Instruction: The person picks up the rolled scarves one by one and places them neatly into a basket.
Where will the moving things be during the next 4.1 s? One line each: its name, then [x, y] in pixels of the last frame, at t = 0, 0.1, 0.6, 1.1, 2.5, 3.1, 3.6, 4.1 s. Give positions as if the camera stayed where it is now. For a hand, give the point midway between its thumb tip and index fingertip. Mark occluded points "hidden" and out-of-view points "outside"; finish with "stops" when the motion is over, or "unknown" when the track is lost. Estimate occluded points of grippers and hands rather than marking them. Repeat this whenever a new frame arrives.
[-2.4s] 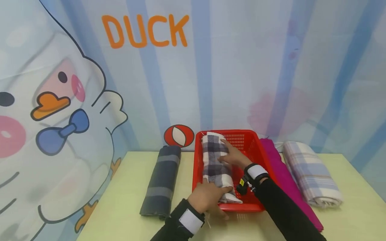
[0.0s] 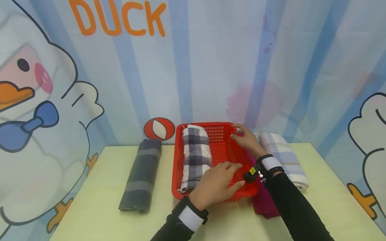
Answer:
left hand: [239, 170] [239, 170] [244, 169] [252, 174] [264, 184] [272, 193] [276, 204] [276, 208]
right hand: [228, 130] [229, 130] [234, 131] [239, 132] [244, 138] stops

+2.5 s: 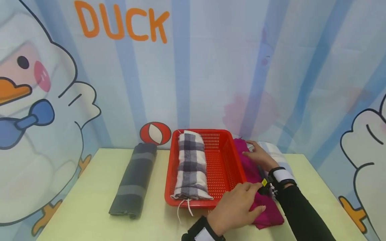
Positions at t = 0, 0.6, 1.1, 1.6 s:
left hand: [257, 192] [265, 202] [269, 213] [268, 216]

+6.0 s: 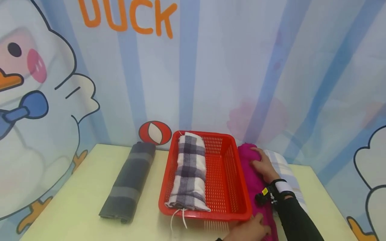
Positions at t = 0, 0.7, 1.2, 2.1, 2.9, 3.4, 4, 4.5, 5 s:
magenta rolled scarf: [258, 187] [259, 189] [262, 191] [266, 190] [271, 190] [268, 189] [268, 186] [268, 184] [258, 180]
left hand: [263, 234] [264, 238] [267, 240] outside outside outside outside outside [258, 234]
right hand: [245, 153] [249, 151] [253, 150] [259, 146] [261, 146] [257, 138] [257, 136] [260, 133] [254, 129]

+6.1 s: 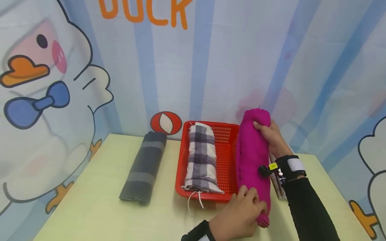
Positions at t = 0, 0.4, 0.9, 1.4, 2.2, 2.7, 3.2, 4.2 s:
magenta rolled scarf: [253, 164] [250, 164] [243, 166] [241, 165] [235, 159] [234, 158] [233, 158] [230, 160]
left hand: [252, 210] [249, 208] [245, 207] [241, 202] [236, 195] [235, 193] [235, 189] [233, 188]
right hand: [253, 120] [246, 122] [237, 127] [236, 129] [232, 124] [230, 124] [229, 126] [225, 126]

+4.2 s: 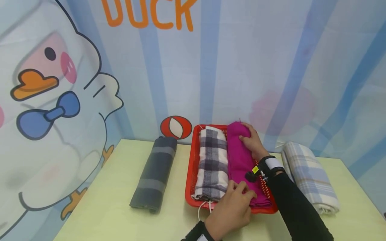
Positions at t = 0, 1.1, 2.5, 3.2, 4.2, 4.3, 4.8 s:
right hand: [237, 129] [235, 135] [232, 137] [231, 138] [233, 132] [233, 132] [236, 134]

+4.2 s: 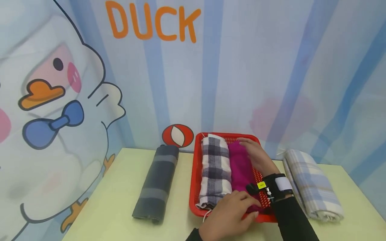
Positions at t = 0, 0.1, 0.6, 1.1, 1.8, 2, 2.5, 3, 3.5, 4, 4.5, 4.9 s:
left hand: [254, 205] [254, 205] [250, 198] [239, 186] [230, 179] [228, 176] [221, 172] [211, 166] [197, 162] [188, 159] [184, 158] [174, 158]
right hand: [235, 139] [235, 139] [239, 141] [238, 143] [234, 148] [234, 148] [235, 147] [233, 148] [233, 149] [230, 151] stops

